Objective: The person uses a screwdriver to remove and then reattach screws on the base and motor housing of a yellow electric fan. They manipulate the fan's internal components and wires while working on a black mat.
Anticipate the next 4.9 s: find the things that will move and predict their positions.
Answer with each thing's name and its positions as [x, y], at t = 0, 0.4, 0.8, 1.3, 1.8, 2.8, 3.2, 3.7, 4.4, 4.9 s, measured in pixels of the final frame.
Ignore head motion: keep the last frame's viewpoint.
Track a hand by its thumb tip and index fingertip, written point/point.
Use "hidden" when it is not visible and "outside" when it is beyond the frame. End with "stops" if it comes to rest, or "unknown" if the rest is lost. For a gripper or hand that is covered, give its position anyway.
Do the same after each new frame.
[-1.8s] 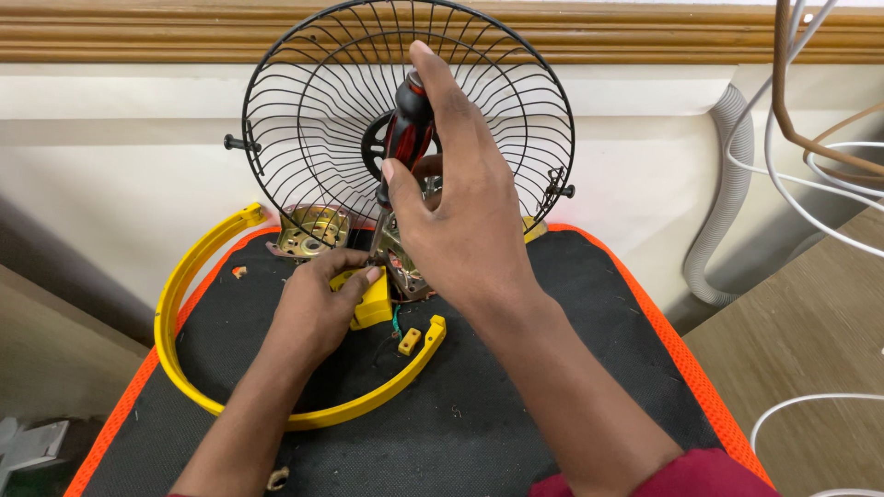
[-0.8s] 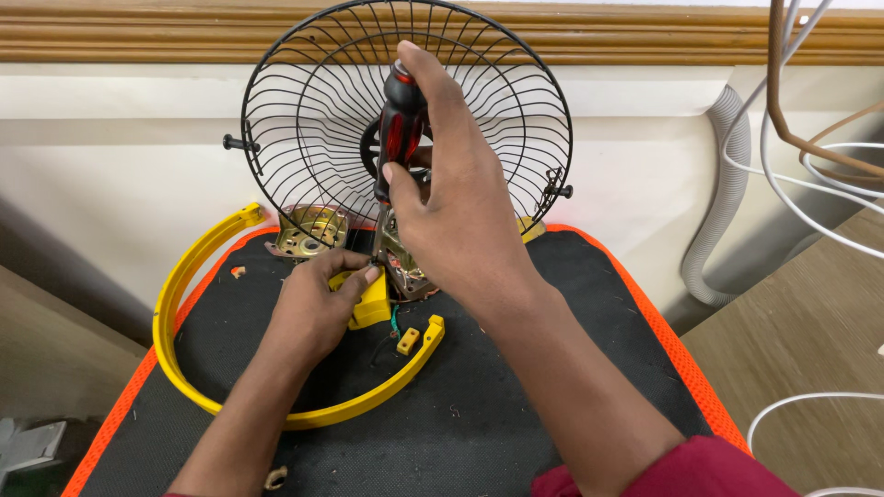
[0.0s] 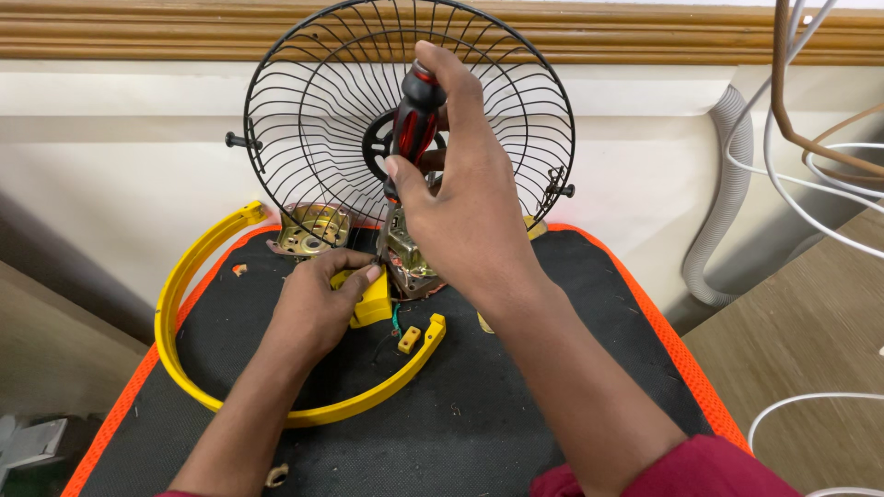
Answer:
right hand: [391, 165]/[422, 47] [401, 166]/[434, 43] [407, 168]/[439, 44] [390, 167]/[427, 41] [410, 174]/[446, 42] [410, 168]/[442, 45] [402, 169]/[438, 48] [398, 168]/[442, 48] [398, 172]/[446, 54] [414, 176]/[455, 47]

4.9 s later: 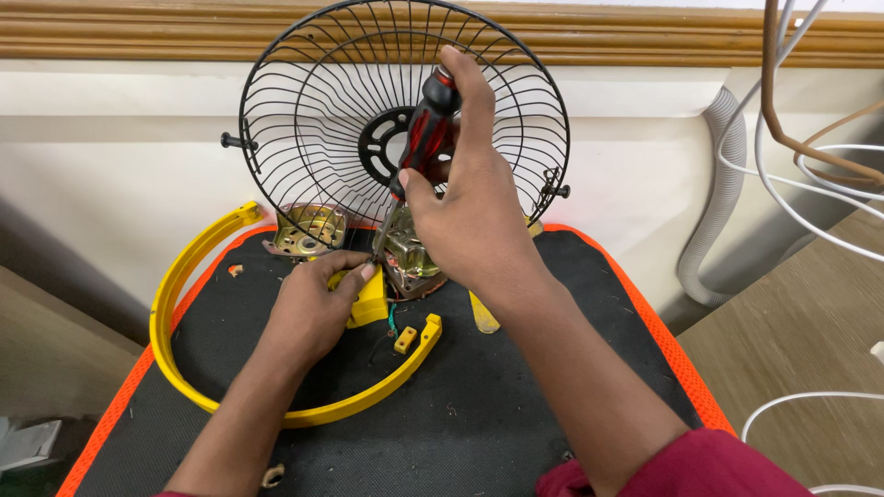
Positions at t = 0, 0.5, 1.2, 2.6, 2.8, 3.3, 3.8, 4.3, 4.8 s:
red and black screwdriver: [414, 156] [411, 156] [411, 156] [404, 150] stops
right hand: [412, 175]/[453, 46] [400, 172]/[445, 47] [410, 176]/[451, 57] [400, 159]/[434, 42] [384, 157]/[421, 43] [380, 165]/[423, 36] [382, 160]/[407, 36] [386, 165]/[424, 43] [393, 165]/[426, 33]

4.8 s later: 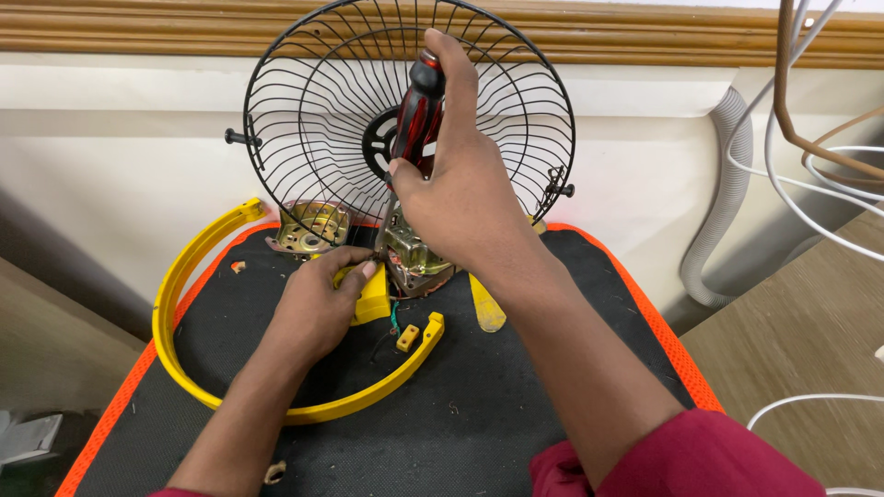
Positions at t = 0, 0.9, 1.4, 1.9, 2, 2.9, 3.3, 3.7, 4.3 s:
right hand: [398, 161]/[434, 29] [411, 162]/[452, 43] [384, 161]/[426, 35] [400, 156]/[453, 44] [406, 162]/[457, 41] [410, 171]/[458, 44] [412, 166]/[456, 45] [407, 158]/[451, 34] [387, 157]/[430, 25]

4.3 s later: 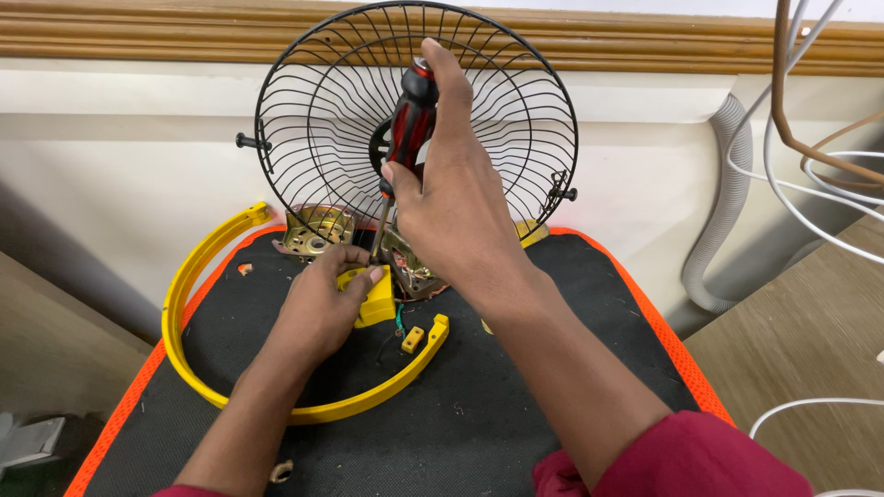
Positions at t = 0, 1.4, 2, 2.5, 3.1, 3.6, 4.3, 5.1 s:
red and black screwdriver: [401, 152] [407, 153] [393, 158] [378, 161] [380, 155] [396, 157] [453, 297] [423, 358]
yellow plastic housing block: [372, 295] [371, 296] [370, 296] [369, 298] [371, 297] [371, 299] [369, 294] [360, 278]
left hand: [379, 271]/[363, 260] [373, 271]/[365, 264] [370, 267]/[363, 248] [373, 274]/[370, 265] [374, 273]/[370, 259] [375, 275]/[363, 264] [380, 269]/[363, 264] [397, 297]/[352, 250]
right hand: [392, 162]/[435, 33] [387, 161]/[426, 35] [368, 174]/[405, 57] [365, 173]/[396, 63] [370, 177]/[392, 57] [385, 176]/[414, 56] [471, 262]/[513, 224] [483, 310]/[474, 318]

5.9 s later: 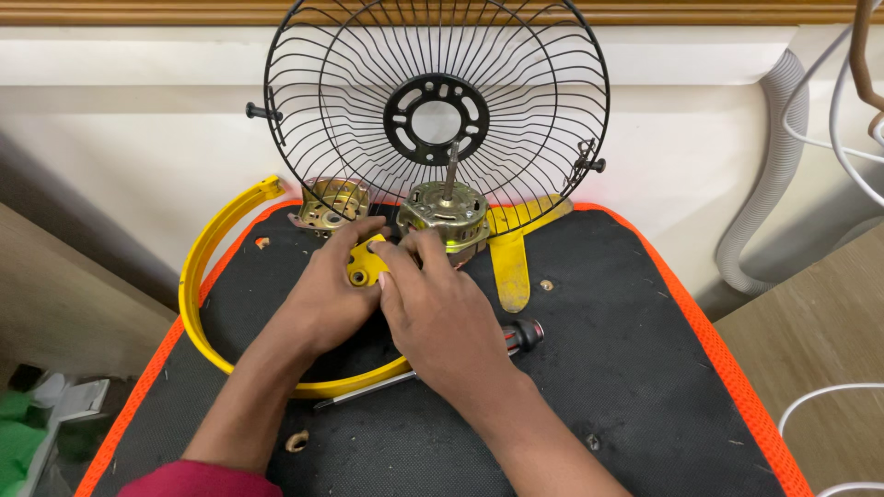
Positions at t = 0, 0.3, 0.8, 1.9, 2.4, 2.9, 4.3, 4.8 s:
yellow plastic housing block: [365, 264] [364, 281] [370, 287] [355, 282] [355, 280] [327, 263] [366, 268] [356, 260]
small black-headed screw: [377, 257] [381, 265] hidden hidden [402, 277] [401, 263] [415, 292] [410, 299]
left hand: [387, 282]/[380, 222] [386, 294]/[378, 230] [357, 237]/[392, 262] [331, 216]/[367, 253] [328, 212]/[365, 245] [309, 207]/[340, 223] [363, 212]/[378, 224] [340, 201]/[370, 222]
right hand: [383, 283]/[381, 245] [389, 280]/[387, 253] [398, 279]/[388, 256] [377, 293]/[396, 293] [388, 285]/[394, 276] [408, 273]/[402, 254] [397, 299]/[396, 271] [391, 306]/[388, 250]

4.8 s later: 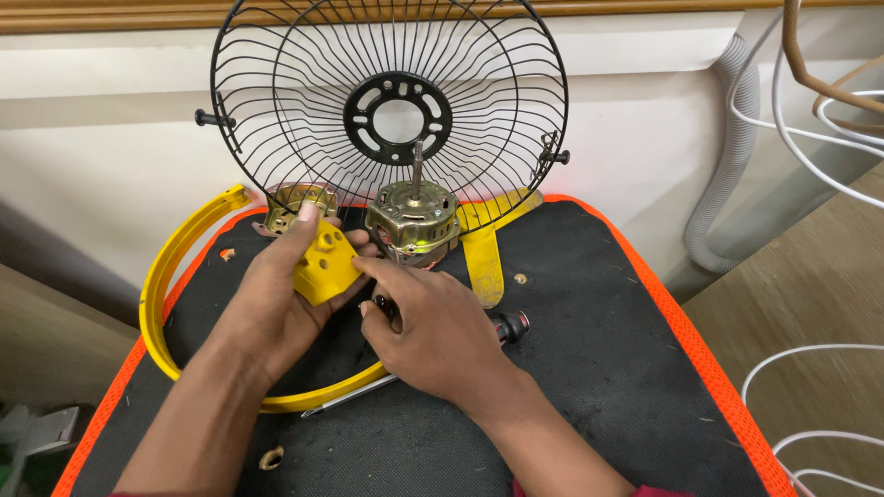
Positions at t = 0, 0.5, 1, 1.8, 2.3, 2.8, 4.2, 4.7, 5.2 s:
yellow plastic housing block: [326, 264] [333, 263] [342, 265] [322, 245] [327, 259] [333, 272] [350, 286] stops
small black-headed screw: [381, 301] [387, 293] [376, 280] [387, 247] [378, 256] hidden hidden hidden hidden
left hand: [306, 203]/[340, 224] [320, 205]/[346, 222] [346, 216]/[357, 228] [276, 189]/[341, 218] [315, 219]/[347, 211] [319, 212]/[358, 234] [332, 212]/[374, 250] [330, 212]/[367, 247] [328, 216]/[366, 252]
right hand: [362, 309]/[356, 252] [371, 304]/[363, 258] [382, 282]/[368, 266] [396, 253]/[389, 235] [376, 265]/[373, 237] [370, 268]/[373, 254] [361, 278]/[365, 266] [361, 277]/[375, 277] [361, 278]/[375, 281]

